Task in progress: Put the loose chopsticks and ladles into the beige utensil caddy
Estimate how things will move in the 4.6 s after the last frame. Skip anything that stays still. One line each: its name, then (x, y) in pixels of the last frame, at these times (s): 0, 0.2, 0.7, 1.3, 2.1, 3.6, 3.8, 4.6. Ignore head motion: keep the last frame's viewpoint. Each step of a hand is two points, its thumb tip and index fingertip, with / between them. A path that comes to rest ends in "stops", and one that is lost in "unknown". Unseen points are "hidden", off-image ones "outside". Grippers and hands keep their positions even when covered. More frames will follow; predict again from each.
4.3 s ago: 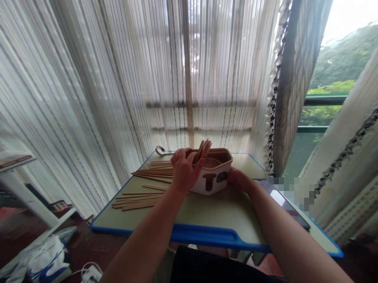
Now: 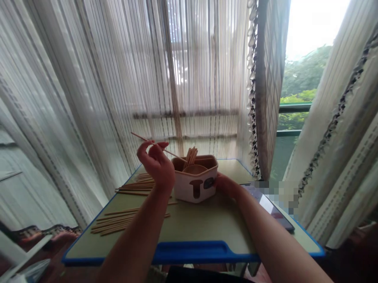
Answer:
wooden chopstick: (159, 147) (171, 151) (186, 162) (187, 162) hidden hidden hidden hidden
wooden chopstick: hidden hidden hidden hidden hidden hidden (149, 204) (153, 155)
left hand: (158, 147)/(153, 142) (173, 150)/(176, 147) (184, 159)/(189, 156) (186, 161)/(188, 160) (174, 165)/(172, 158) (165, 197)/(166, 193) (164, 195)/(165, 192) (149, 151)/(152, 151)

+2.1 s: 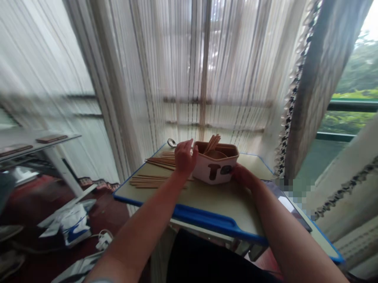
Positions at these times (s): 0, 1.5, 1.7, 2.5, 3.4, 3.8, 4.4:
wooden chopstick: hidden hidden (171, 175) (182, 133) (202, 147) (200, 147) (207, 147)
left hand: (196, 147)/(195, 141) (185, 172)/(186, 170) (184, 170)/(185, 169) (180, 129)/(182, 130) (202, 149)/(203, 145) (201, 147)/(200, 143) (207, 152)/(209, 152)

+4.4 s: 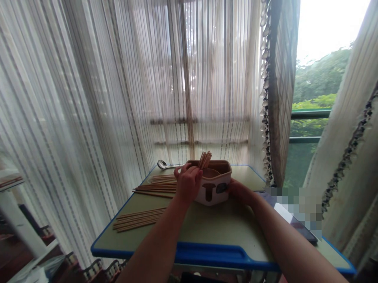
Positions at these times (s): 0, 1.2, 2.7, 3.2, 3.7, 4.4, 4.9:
wooden chopstick: hidden hidden (153, 202) (176, 164) (191, 151) (190, 164) (199, 164)
left hand: (200, 171)/(202, 171) (167, 210)/(165, 205) (171, 195)/(175, 190) (174, 158)/(175, 154) (185, 144)/(184, 139) (189, 161)/(188, 155) (194, 166)/(199, 165)

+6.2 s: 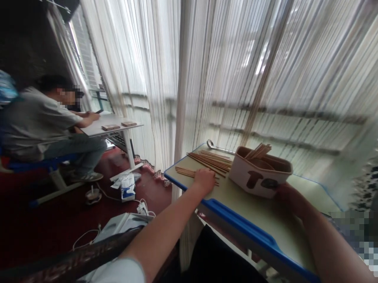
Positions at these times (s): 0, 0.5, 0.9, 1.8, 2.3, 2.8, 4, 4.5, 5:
wooden chopstick: hidden hidden (199, 171) (229, 145) (251, 135) (248, 155) hidden hidden hidden
left hand: (214, 177)/(214, 178) (213, 176)/(212, 175) (216, 171)/(217, 171) (228, 142)/(230, 141) (245, 123)/(241, 120) (247, 153)/(246, 152) (248, 157)/(249, 153) (234, 150)/(236, 152) (213, 174)/(211, 174)

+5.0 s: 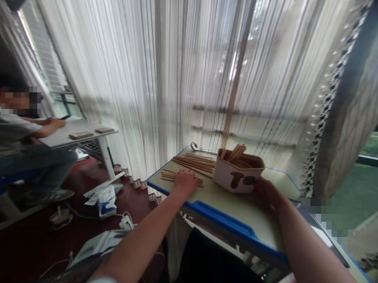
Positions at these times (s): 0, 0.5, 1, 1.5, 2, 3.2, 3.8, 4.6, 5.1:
wooden chopstick: hidden hidden hidden (182, 179) (186, 171) (223, 137) (226, 148) (233, 155) hidden
left hand: (197, 176)/(195, 177) (198, 179)/(193, 177) (198, 180)/(194, 176) (198, 179)/(196, 174) (199, 173)/(199, 172) (218, 135)/(218, 134) (223, 145)/(225, 148) (229, 162)/(230, 154) (199, 173)/(200, 171)

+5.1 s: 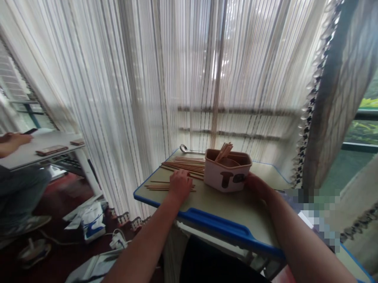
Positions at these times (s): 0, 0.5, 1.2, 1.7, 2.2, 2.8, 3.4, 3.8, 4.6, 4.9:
wooden chopstick: hidden hidden (172, 180) (173, 179) (177, 179) (177, 171) (171, 172) (174, 172) (175, 169) (176, 169)
left hand: (189, 177)/(190, 175) (191, 182)/(190, 180) (181, 179)/(184, 179) (183, 179)/(185, 180) (186, 180)/(188, 180) (182, 168)/(184, 168) (171, 171)/(176, 174) (177, 170)/(180, 171) (178, 167)/(182, 166) (181, 167)/(184, 167)

